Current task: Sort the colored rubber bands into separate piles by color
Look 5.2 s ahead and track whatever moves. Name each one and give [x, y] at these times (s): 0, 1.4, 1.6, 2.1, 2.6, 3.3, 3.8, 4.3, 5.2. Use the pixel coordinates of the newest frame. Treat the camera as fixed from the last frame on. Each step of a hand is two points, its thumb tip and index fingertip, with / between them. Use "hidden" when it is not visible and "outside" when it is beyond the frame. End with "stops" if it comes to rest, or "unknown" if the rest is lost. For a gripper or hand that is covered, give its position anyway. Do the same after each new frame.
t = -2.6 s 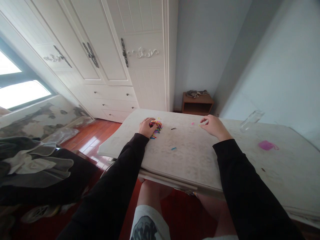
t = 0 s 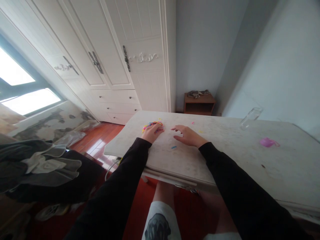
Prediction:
red rubber band: [160, 131] [196, 130] [205, 135] [199, 143] stops
left hand: [164, 130]/[162, 130] [160, 132]/[162, 127] [159, 131]/[160, 129] [157, 127]/[158, 127] [154, 130]/[156, 126] [157, 129]/[157, 129] [158, 130]/[158, 130] [159, 129]/[159, 130] [162, 132]/[164, 133]
right hand: [175, 137]/[170, 132] [197, 130]/[195, 131] [205, 135]/[204, 136] [200, 144]/[200, 145] [199, 144]/[199, 144] [201, 140]/[198, 140] [199, 134]/[197, 135] [177, 131]/[173, 130] [171, 143]/[161, 133]

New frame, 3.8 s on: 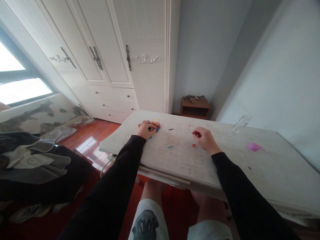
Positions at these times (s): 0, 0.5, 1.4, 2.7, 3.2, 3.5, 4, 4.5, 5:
yellow rubber band: hidden hidden [161, 132] [196, 132] stops
blue rubber band: hidden hidden hidden hidden hidden hidden [159, 132] [162, 134] [170, 140]
left hand: [155, 130]/[155, 130] [156, 129]/[156, 129] [160, 132]/[161, 133] [153, 131]/[154, 130] [155, 132]/[155, 133] [156, 131]/[156, 131] [158, 133]/[158, 133] [161, 134]/[160, 135] [157, 128]/[156, 130]
right hand: [195, 136]/[192, 136] [174, 132]/[170, 131] [167, 143]/[158, 133] [198, 133]/[197, 133] [197, 130]/[196, 130] [196, 129]/[195, 130] [173, 143]/[168, 138] [170, 146]/[162, 138] [173, 140]/[169, 142]

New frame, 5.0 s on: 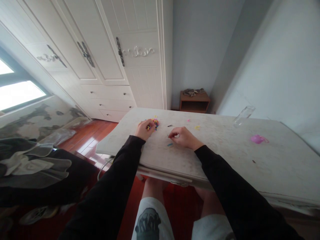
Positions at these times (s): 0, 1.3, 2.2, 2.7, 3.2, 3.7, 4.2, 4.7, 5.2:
blue rubber band: [169, 137] [171, 145] stops
pink rubber band: hidden [150, 129] [152, 128] [161, 130] [189, 121] stops
left hand: [155, 126]/[154, 128] [155, 131]/[154, 130] [158, 128]/[158, 129] [161, 130]/[160, 130] [145, 125]/[146, 123] [147, 125]/[149, 126] [146, 123]/[147, 123] [146, 122]/[146, 121] [144, 121]/[146, 121]
right hand: [172, 138]/[169, 140] [172, 142]/[169, 141] [173, 138]/[167, 136] [169, 140]/[160, 133] [189, 121]/[187, 114] [187, 125]/[186, 122] [189, 123]/[188, 121] stops

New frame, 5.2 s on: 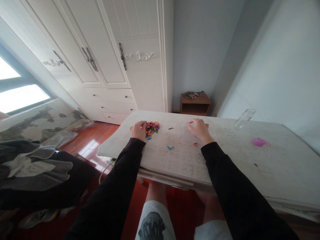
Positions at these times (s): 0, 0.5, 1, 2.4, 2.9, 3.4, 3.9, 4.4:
black rubber band: hidden [142, 124] [142, 124] [166, 128] [170, 130] stops
left hand: [145, 123]/[147, 123] [144, 123]/[145, 121] [144, 122]/[144, 122] [163, 130]/[167, 129] [169, 135]/[173, 129] [153, 126]/[155, 125] [143, 126]/[146, 127] [141, 124]/[144, 123]

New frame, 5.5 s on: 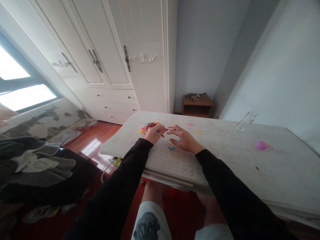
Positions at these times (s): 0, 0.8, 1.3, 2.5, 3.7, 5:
red rubber band: [166, 130] [166, 130] [189, 138] [200, 146] stops
yellow rubber band: hidden hidden hidden hidden [155, 126] [166, 134]
left hand: [166, 131]/[165, 131] [166, 131]/[164, 129] [163, 127]/[161, 128] [156, 126]/[155, 126] [156, 126]/[156, 127] [167, 134]/[166, 134]
right hand: [171, 140]/[166, 135] [171, 141]/[165, 134] [190, 139]/[189, 139] [198, 142]/[194, 142] [192, 135]/[190, 136] [173, 148]/[166, 137]

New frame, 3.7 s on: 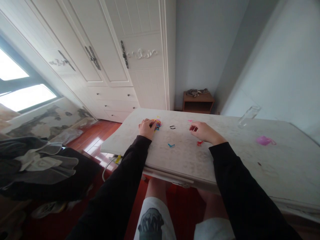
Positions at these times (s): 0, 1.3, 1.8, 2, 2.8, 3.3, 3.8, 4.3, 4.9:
yellow rubber band: [154, 123] [166, 131] [199, 124] [200, 128] [201, 129] [200, 130] [200, 130] hidden hidden
dark rubber band: hidden hidden hidden hidden hidden hidden hidden [153, 124] [160, 125]
left hand: [155, 123]/[156, 124] [167, 131]/[166, 131] [164, 128]/[163, 129] [164, 128]/[162, 129] [162, 127]/[161, 129] [152, 126]/[153, 124] [156, 130]/[157, 127] [154, 125]/[155, 125] [161, 127]/[159, 126]
right hand: [192, 132]/[190, 132] [173, 145]/[165, 134] [201, 126]/[197, 124] [204, 128]/[201, 129] [201, 128]/[201, 129] [202, 127]/[201, 126] [202, 126]/[200, 126] stops

